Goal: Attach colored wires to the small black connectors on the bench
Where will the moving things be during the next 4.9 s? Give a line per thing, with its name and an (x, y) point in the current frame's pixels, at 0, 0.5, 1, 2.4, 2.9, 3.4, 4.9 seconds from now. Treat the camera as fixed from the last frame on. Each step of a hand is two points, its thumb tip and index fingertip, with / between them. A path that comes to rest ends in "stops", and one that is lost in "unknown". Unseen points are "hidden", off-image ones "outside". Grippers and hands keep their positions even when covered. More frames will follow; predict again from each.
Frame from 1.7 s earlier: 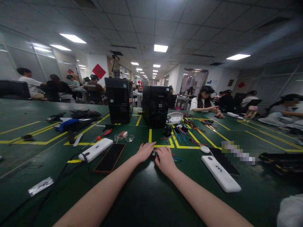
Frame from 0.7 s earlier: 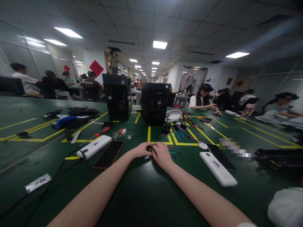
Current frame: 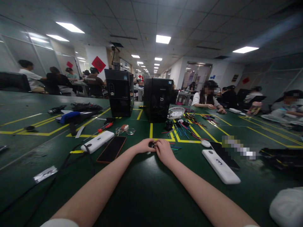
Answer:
right hand: (157, 147)/(155, 146) (157, 147)/(155, 146) (158, 146)/(157, 146) (162, 144)/(161, 145) (155, 151)/(154, 150) (157, 142)/(156, 142) (151, 151)/(151, 152)

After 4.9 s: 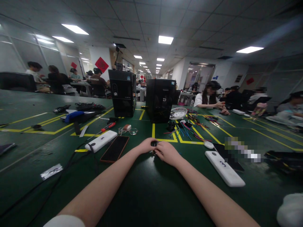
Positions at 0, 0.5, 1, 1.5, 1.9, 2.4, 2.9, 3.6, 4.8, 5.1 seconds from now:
small black connector with colored wires: (154, 144) (157, 145) (158, 145) (158, 145) (165, 147) (199, 146) stops
left hand: (157, 148)/(159, 143) (159, 148)/(160, 142) (160, 148)/(161, 142) (160, 149)/(161, 143) (163, 154)/(164, 138) (162, 149)/(163, 138) (162, 149)/(163, 141) (161, 150)/(163, 144) stops
right hand: (156, 151)/(156, 152) (165, 155)/(162, 154) (166, 158)/(163, 155) (165, 153)/(164, 149) (167, 150)/(170, 148) (198, 144)/(203, 146) (203, 139)/(205, 142) (201, 142)/(198, 140) (208, 145)/(205, 143) (207, 146)/(204, 145)

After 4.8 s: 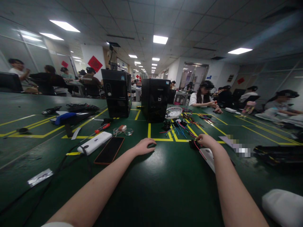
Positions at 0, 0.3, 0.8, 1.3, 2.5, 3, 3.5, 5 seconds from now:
small black connector with colored wires: (193, 144) (193, 143) (192, 144) hidden (194, 144) (193, 144) (155, 146) (148, 144)

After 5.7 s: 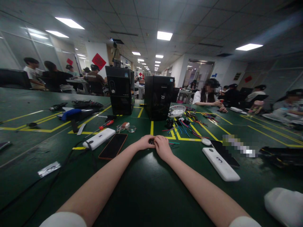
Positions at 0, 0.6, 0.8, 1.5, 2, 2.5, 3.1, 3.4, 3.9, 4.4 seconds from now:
right hand: (155, 142)/(154, 143) (156, 142)/(154, 143) (156, 142)/(154, 143) (156, 143)/(155, 143) (161, 142)/(158, 140) (159, 141)/(158, 142) (152, 148)/(152, 147) (157, 141)/(156, 139) (156, 140)/(155, 139) (160, 137)/(158, 136)

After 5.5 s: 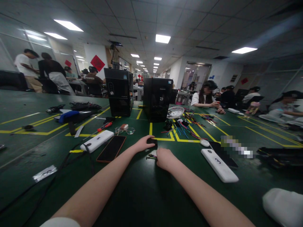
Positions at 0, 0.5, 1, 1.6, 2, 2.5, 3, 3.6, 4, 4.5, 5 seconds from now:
small black connector with colored wires: (152, 143) (152, 143) (151, 143) (164, 142) (187, 141) (189, 142) stops
right hand: (159, 159)/(157, 155) (158, 157)/(155, 153) (155, 148)/(152, 144) (167, 144)/(168, 141) (186, 142)/(190, 140) (196, 135)/(196, 136) (192, 137)/(191, 135) (191, 138)/(190, 137) (190, 138)/(189, 137) (191, 139)/(189, 139) (191, 141)/(190, 141)

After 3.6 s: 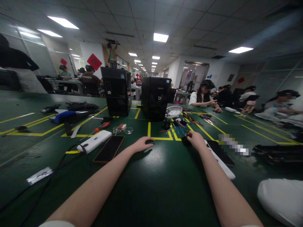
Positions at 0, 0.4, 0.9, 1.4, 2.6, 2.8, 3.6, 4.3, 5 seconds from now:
small black connector with colored wires: (186, 140) (186, 140) (185, 140) (187, 141) (188, 142) (188, 142) (188, 141) (187, 142) (178, 141)
right hand: (188, 137)/(187, 136) (188, 137)/(187, 136) (188, 138)/(186, 138) (189, 139)/(188, 140) (193, 141)/(192, 141) (194, 138)/(193, 139) (192, 138)/(190, 138) (191, 138)/(189, 139) (181, 138)/(179, 137)

